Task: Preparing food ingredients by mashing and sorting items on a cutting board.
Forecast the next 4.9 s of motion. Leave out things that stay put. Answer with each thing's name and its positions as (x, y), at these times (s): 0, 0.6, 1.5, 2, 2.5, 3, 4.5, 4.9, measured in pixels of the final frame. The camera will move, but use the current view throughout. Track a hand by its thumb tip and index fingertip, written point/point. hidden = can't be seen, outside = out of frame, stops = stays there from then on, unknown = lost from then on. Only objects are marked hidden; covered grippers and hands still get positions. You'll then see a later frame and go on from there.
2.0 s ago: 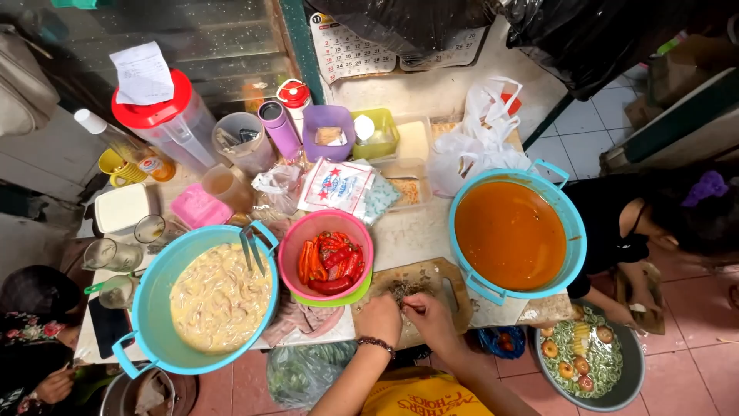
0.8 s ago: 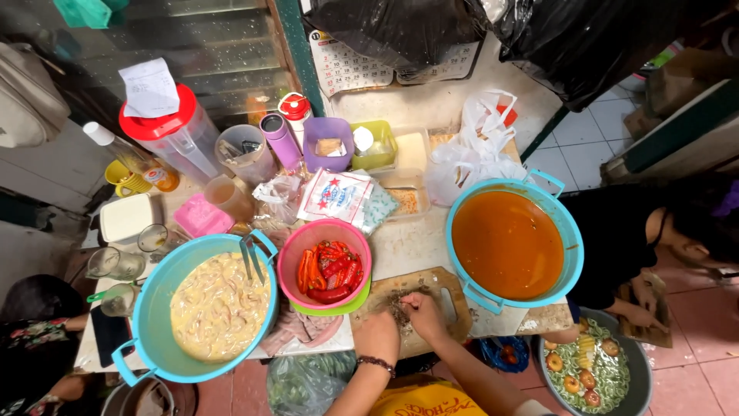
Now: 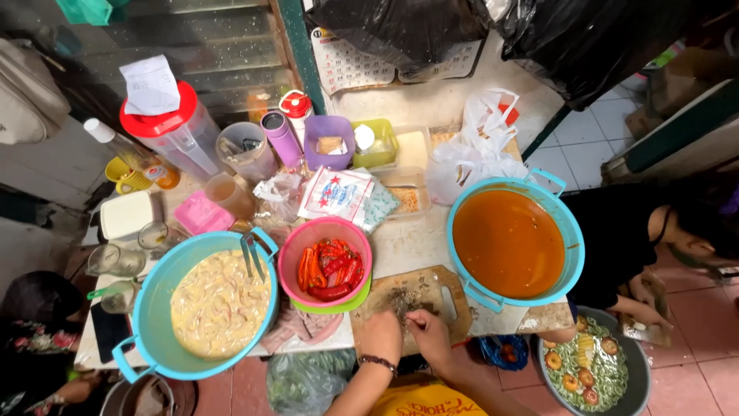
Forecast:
right hand: (410, 318)/(409, 314) (406, 316)/(405, 312) (396, 307)/(393, 304) (406, 313)/(405, 308) (403, 310)/(402, 307) (405, 307)/(404, 305) (406, 302)/(405, 300) (404, 311)/(402, 309)

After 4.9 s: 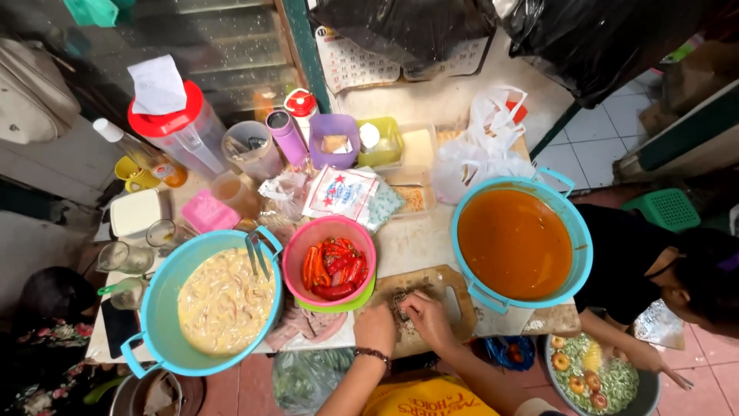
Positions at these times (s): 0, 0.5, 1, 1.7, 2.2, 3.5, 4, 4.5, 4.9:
left hand: (383, 316)/(383, 318) (383, 311)/(384, 318) (380, 310)/(382, 312) (384, 313)/(385, 319) (384, 316)/(386, 319) (382, 319)/(384, 318) (383, 318)/(386, 319) (378, 322)/(380, 320) (379, 331)/(378, 325)

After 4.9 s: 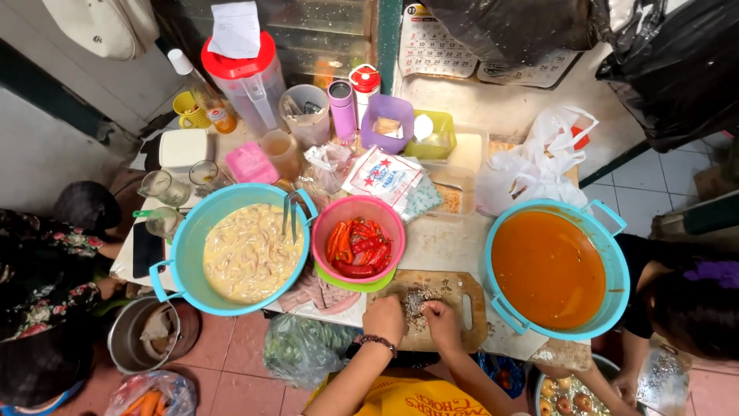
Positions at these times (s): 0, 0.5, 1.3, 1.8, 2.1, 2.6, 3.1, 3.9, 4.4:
right hand: (424, 307)/(423, 306) (424, 310)/(421, 309) (424, 308)/(421, 305) (384, 247)/(385, 244) (354, 227)/(354, 228) (365, 225)/(372, 220) (421, 310)/(419, 309) (424, 300)/(423, 298) (425, 302)/(424, 298)

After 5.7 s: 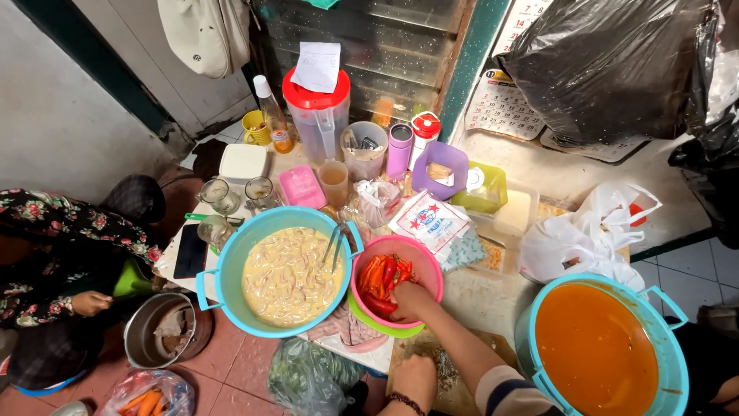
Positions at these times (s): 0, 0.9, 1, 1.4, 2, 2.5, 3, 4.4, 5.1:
right hand: (395, 318)/(401, 306) (416, 270)/(417, 271) (409, 276)/(408, 273) (419, 283)/(419, 275) (443, 370)/(443, 367) (440, 374)/(439, 368) (446, 368)/(443, 365) (446, 363)/(449, 360) (445, 367)/(443, 364)

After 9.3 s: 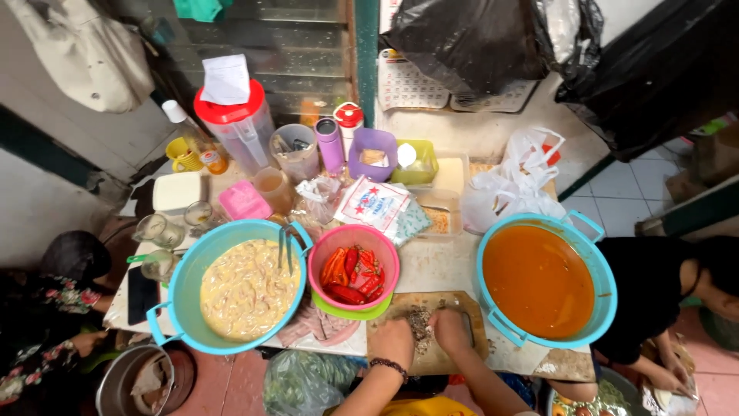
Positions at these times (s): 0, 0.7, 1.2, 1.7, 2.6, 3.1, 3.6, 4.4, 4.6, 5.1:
right hand: (436, 321)/(432, 321) (360, 266)/(360, 261) (353, 258)/(355, 257) (421, 327)/(421, 324) (424, 327)/(424, 325) (420, 323)/(422, 322) (423, 325)/(423, 324) (422, 326)/(423, 325) (428, 326)/(428, 326) (469, 324)/(469, 324)

